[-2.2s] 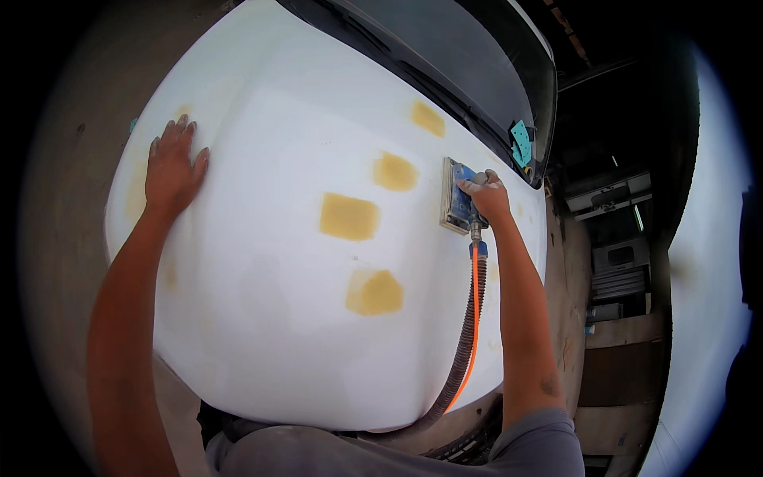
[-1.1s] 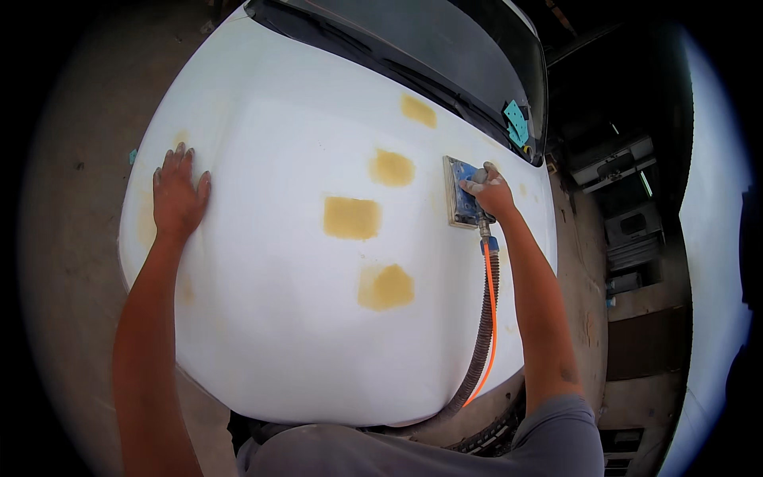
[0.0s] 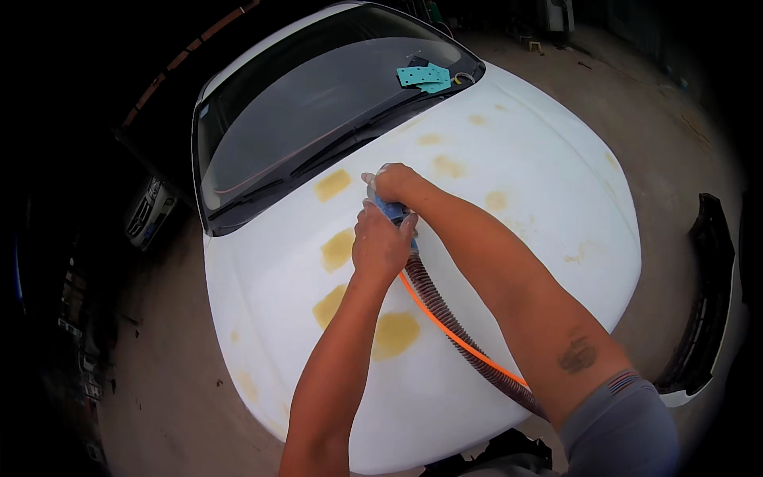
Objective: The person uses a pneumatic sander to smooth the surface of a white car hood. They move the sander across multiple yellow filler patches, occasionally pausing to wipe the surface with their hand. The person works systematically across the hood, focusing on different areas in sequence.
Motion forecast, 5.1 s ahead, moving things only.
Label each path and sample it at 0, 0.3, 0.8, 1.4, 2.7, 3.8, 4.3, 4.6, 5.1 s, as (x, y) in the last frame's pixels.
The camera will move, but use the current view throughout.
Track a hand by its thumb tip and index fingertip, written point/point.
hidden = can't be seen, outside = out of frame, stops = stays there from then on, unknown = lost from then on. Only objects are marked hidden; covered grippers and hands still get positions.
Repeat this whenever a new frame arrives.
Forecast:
blue pneumatic sander with hose: (389, 209) (395, 192) (376, 187) (392, 219) (382, 213) (358, 223) (360, 218) (392, 218) (381, 219)
left hand: (405, 222)/(360, 207) (399, 202)/(365, 171) (381, 172)/(346, 153) (394, 214)/(375, 191) (385, 200)/(356, 194) (360, 211)/(335, 206) (365, 205)/(337, 199) (398, 208)/(369, 200) (387, 211)/(360, 200)
right hand: (364, 177)/(380, 184) (395, 185)/(408, 189) (571, 225)/(571, 218) (574, 226)/(572, 222) (535, 177)/(535, 177) (528, 187)/(524, 184) stops

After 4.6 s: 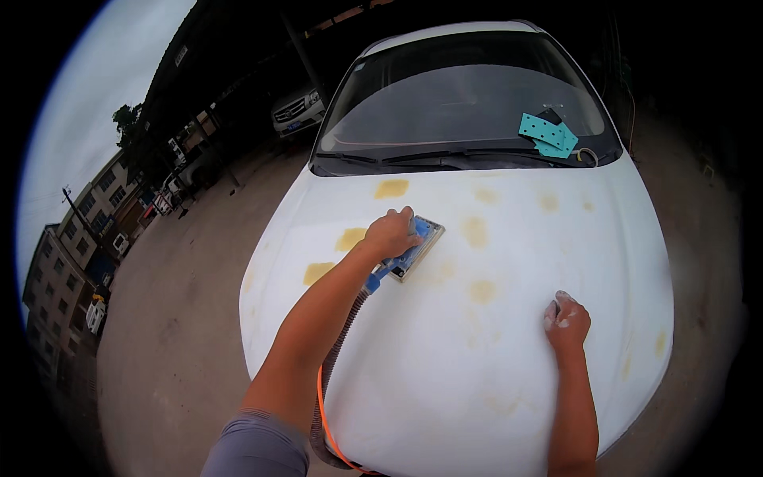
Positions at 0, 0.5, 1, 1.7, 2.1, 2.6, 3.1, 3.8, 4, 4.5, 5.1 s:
blue pneumatic sander with hose: (411, 246) (401, 240) (400, 244) (396, 241) (395, 244) (404, 249) (399, 247) (390, 246) (400, 254) (390, 243) (392, 234)
left hand: (420, 241)/(406, 219) (409, 237)/(398, 215) (406, 243)/(396, 219) (400, 241)/(392, 216) (401, 245)/(393, 220) (409, 248)/(403, 221) (406, 247)/(399, 222) (397, 243)/(387, 219) (404, 254)/(396, 228) (396, 240)/(387, 217) (400, 228)/(385, 206)

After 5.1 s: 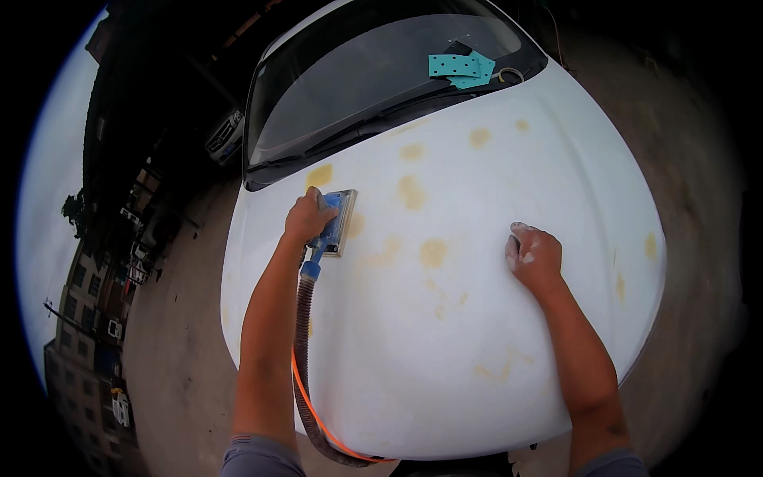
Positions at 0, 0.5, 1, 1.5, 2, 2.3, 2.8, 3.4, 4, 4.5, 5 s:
blue pneumatic sander with hose: (331, 221) (338, 211) (359, 203) (350, 207) (338, 210) (346, 204) (332, 213) (334, 221) (340, 236) (337, 227) (344, 223)
left hand: (336, 211)/(316, 196) (342, 198)/(320, 183) (365, 193)/(343, 179) (357, 197)/(337, 179) (343, 199)/(322, 185) (352, 190)/(325, 176) (338, 196)/(313, 188) (339, 202)/(313, 193) (342, 229)/(322, 211) (340, 221)/(322, 204) (346, 220)/(331, 200)
right hand: (516, 240)/(515, 234) (523, 255)/(524, 253) (524, 250)/(522, 244) (520, 250)/(524, 253) (520, 241)/(517, 234) (513, 242)/(516, 245) stops

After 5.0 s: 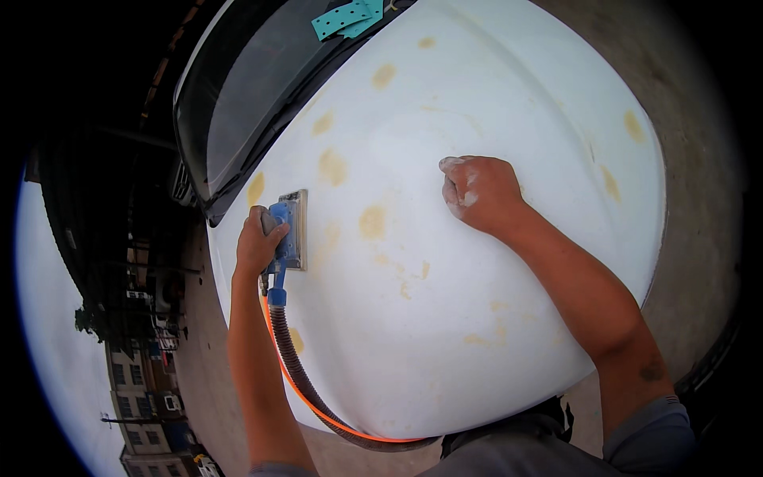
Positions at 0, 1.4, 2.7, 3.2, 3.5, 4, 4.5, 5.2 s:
blue pneumatic sander with hose: (286, 230) (281, 245) (282, 245) (283, 246) (276, 247) (287, 251) (290, 252) (270, 235)
left hand: (285, 227)/(265, 214) (280, 243)/(261, 229) (281, 243)/(262, 230) (282, 242)/(262, 229) (277, 245)/(258, 233) (284, 247)/(263, 231) (289, 249)/(268, 235) (270, 226)/(250, 218)
right hand: (454, 185)/(461, 186) (452, 186)/(457, 188) (457, 186)/(454, 180) (453, 183)/(447, 172) (453, 188)/(448, 178) (455, 181)/(461, 182) (455, 175)/(451, 170) (452, 178)/(448, 170)

